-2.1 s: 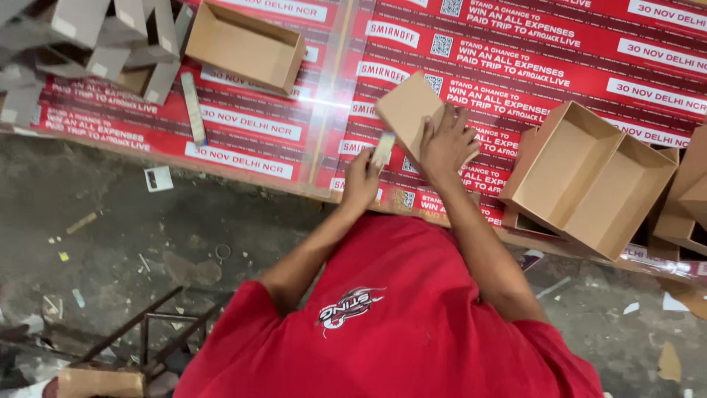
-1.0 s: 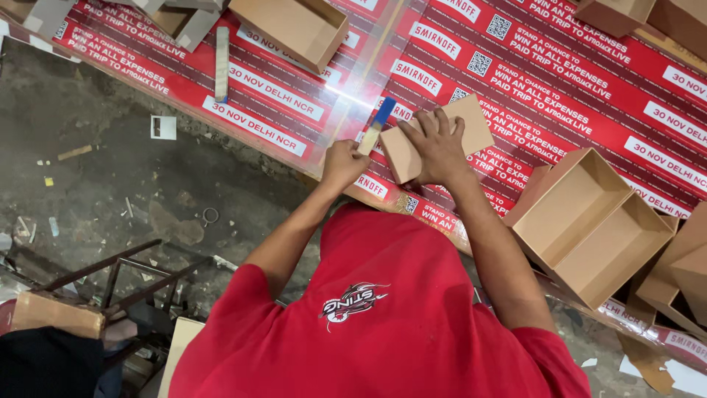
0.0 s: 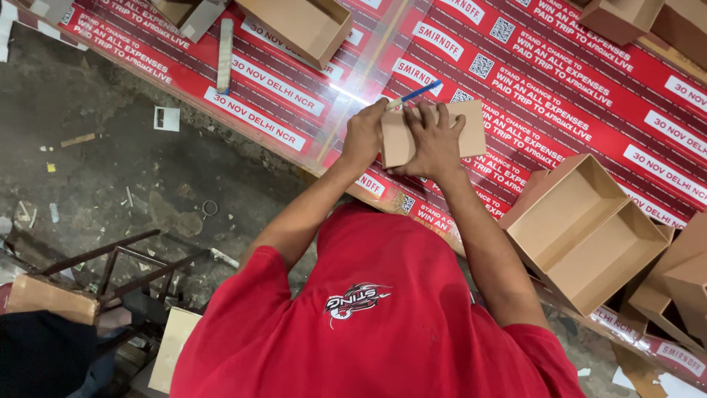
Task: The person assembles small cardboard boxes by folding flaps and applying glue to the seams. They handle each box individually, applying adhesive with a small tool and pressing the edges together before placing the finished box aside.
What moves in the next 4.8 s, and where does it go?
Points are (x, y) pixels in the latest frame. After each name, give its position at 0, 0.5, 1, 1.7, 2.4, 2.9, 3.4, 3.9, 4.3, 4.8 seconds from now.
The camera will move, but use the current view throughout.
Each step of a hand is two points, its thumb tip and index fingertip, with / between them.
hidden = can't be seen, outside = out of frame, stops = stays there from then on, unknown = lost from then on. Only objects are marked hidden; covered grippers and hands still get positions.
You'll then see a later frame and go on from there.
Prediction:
open brown cardboard box: (433, 134) (431, 134) (431, 132) (504, 178) (634, 254) (648, 276) (652, 280) (653, 285) (643, 279) (637, 272)
flat cream tool with blue end: (407, 97) (414, 177) (405, 84) (414, 51) stops
left hand: (382, 114)/(387, 96) (385, 189)/(393, 173) (375, 104)/(386, 84) (478, 172)/(493, 133) (604, 264)/(599, 223) (624, 284)/(629, 235) (633, 293)/(636, 237) (633, 292)/(631, 250) (546, 290)/(557, 284) (534, 286)/(540, 288)
right hand: (391, 172)/(410, 107) (386, 173)/(407, 106) (395, 171)/(406, 106) (590, 186)/(539, 147) (634, 299)/(683, 297) (620, 312)/(633, 302) (625, 309)/(628, 303) (627, 316)/(635, 309) (587, 305)/(598, 308) (582, 299)/(598, 300)

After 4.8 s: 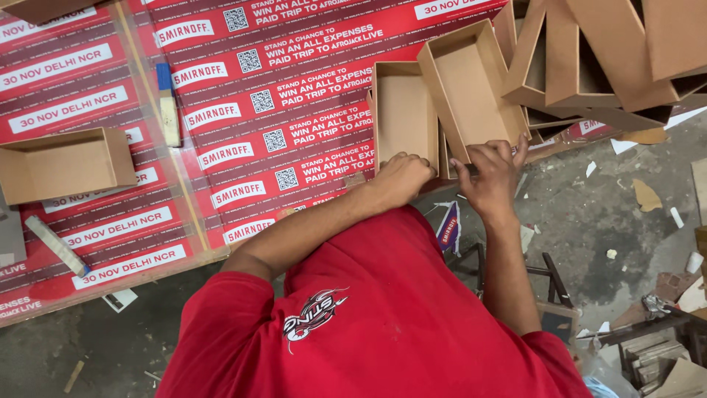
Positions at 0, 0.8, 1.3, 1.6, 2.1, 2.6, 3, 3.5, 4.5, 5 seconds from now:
open brown cardboard box: (475, 97) (459, 84) stops
flat cream tool with blue end: (168, 105) (168, 105) (168, 105) (168, 105) (168, 105) (168, 105) (155, 115) (232, 134) (286, 145) (297, 145)
open brown cardboard box: hidden hidden hidden outside outside (221, 121) (261, 141) (228, 136) (207, 118) (188, 131)
left hand: (420, 182)/(427, 178) (422, 176)/(424, 174) (414, 145)/(414, 123) (317, 3)/(315, 10) outside (277, 183)/(280, 162) (184, 143)/(163, 131) (221, 142)/(216, 128) (287, 154)/(277, 146) (288, 159)/(287, 150)
right hand: (454, 160)/(465, 149) (444, 176)/(449, 166) (446, 174)/(469, 160) (457, 165)/(474, 157) (417, 153)/(421, 148) (278, 161)/(268, 112) (311, 140)/(306, 122) (276, 147)/(254, 103) (246, 103)/(222, 46) (249, 137)/(242, 111)

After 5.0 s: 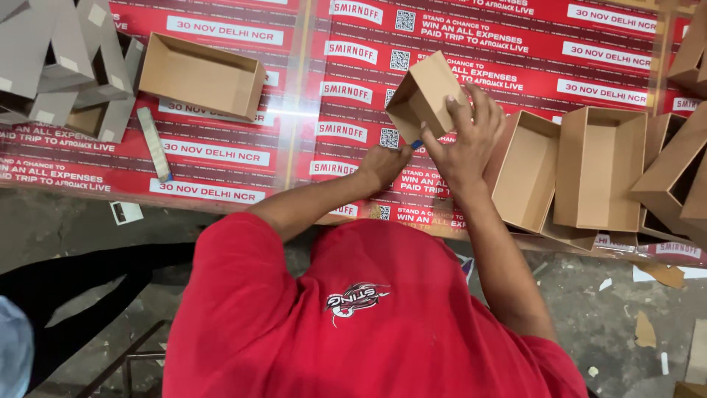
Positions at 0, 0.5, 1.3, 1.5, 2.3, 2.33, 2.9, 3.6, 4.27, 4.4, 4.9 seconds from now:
flat cream tool with blue end: (402, 153) (395, 150) (402, 163) (391, 161) (339, 152) (340, 151) (356, 153) (389, 74) (386, 166) (381, 123) (407, 115)
open brown cardboard box: (426, 99) (414, 94) (389, 105) (402, 109) (429, 62) (431, 60) (421, 106) (424, 135) (416, 131) stops
left hand: (397, 161)/(400, 152) (399, 150)/(403, 140) (395, 179)/(411, 160) (366, 139)/(366, 132) (340, 142)/(301, 125) (339, 144)/(307, 125) (349, 155)/(361, 146) (407, 85)/(417, 81) (409, 159)/(411, 154) (410, 107)/(402, 104) (433, 129)/(435, 126)
right hand: (429, 129)/(449, 105) (419, 86)/(438, 53) (378, 98)/(404, 56) (414, 107)/(432, 60) (368, 114)/(380, 93) (367, 112)/(381, 93) (429, 148)/(423, 143) (421, 185)/(419, 170) (413, 184)/(409, 172) stops

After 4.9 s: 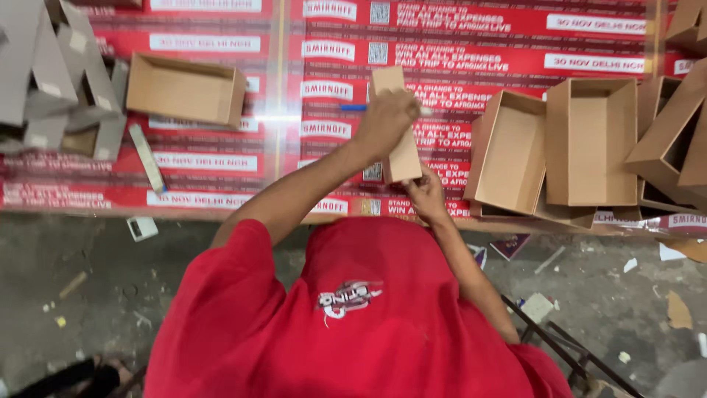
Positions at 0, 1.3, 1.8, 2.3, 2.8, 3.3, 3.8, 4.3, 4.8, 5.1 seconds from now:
flat cream tool with blue end: (386, 109) (382, 90) (394, 91) (382, 166) (358, 58) (395, 53) (401, 111) (387, 129) (399, 159) (363, 151)
open brown cardboard box: (395, 125) (410, 126) (415, 133) (408, 141) (411, 121) (414, 119) (420, 122) (416, 125) (420, 114) (416, 109)
left hand: (412, 120)/(413, 116) (396, 100)/(414, 73) (418, 121)/(432, 111) (398, 183)/(430, 170) (384, 52)/(407, 31) (425, 70)/(434, 65) (418, 131)/(438, 128) (425, 134)/(418, 133) (421, 180)/(417, 171) (371, 156)/(373, 137)
right hand: (402, 179)/(402, 164) (400, 164)/(407, 143) (401, 175)/(409, 153) (404, 174)/(407, 153) (400, 168)/(403, 149) (398, 177)/(401, 166) (404, 178)/(406, 169) (403, 179)/(405, 168) (409, 183)/(411, 160) (406, 155)/(407, 133)

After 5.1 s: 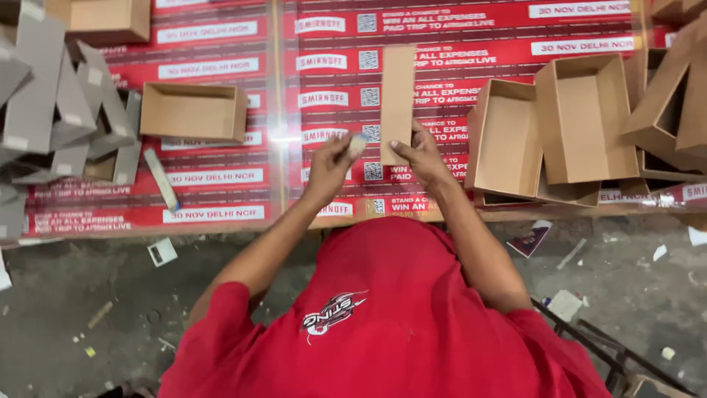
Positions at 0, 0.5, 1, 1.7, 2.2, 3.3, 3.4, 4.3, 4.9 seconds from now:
flat cream tool with blue end: (349, 150) (375, 83) (363, 181) (364, 119) (360, 154) (337, 77) (337, 77) (337, 77) (331, 70)
open brown cardboard box: (398, 105) (401, 122) (403, 116) (390, 122) (383, 125) (501, 130) (511, 134) (521, 143) (513, 133)
left hand: (358, 154)/(358, 136) (396, 98)/(413, 89) (379, 197)/(406, 196) (398, 149)/(409, 138) (389, 166)/(398, 153) (470, 71)/(464, 62) (480, 86)/(473, 70) (496, 87)/(493, 94) (371, 59)/(349, 40)
right hand: (392, 150)/(393, 129) (389, 151)/(397, 120) (391, 153)/(402, 128) (392, 151)/(409, 124) (386, 180)/(390, 165) (474, 201)/(475, 188) (480, 198)/(482, 189) (499, 215)/(541, 186) (428, 153)/(455, 124)

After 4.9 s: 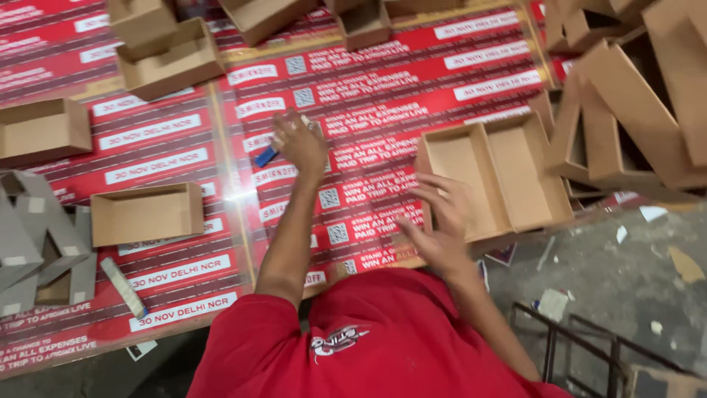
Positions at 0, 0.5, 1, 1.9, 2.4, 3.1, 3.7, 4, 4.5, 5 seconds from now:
flat cream tool with blue end: (281, 142) (274, 146) (254, 145) (254, 188) (310, 247) (311, 246) (312, 181) (320, 199) (310, 210) (317, 272)
open brown cardboard box: (360, 19) outside (306, 121) (289, 197) (292, 199) (292, 213) (346, 189) (348, 186) (334, 198) (329, 214)
open brown cardboard box: hidden hidden (340, 102) (354, 146) stops
left hand: (318, 123)/(293, 109) (278, 149)/(272, 141) (263, 152)/(253, 145) (259, 192)/(254, 176) (313, 257)/(314, 240) (315, 245)/(313, 239) (310, 183)/(310, 168) (322, 210)/(322, 191) (317, 209)/(311, 193) (317, 279)/(314, 256)
right hand: (392, 219)/(410, 188) (327, 15)/outside (320, 175)/(311, 168) (312, 228)/(301, 217) (307, 219)/(298, 186) (285, 219)/(279, 176) (366, 220)/(375, 204) (373, 236)/(383, 208) (339, 208)/(346, 176) (336, 191)/(355, 154)

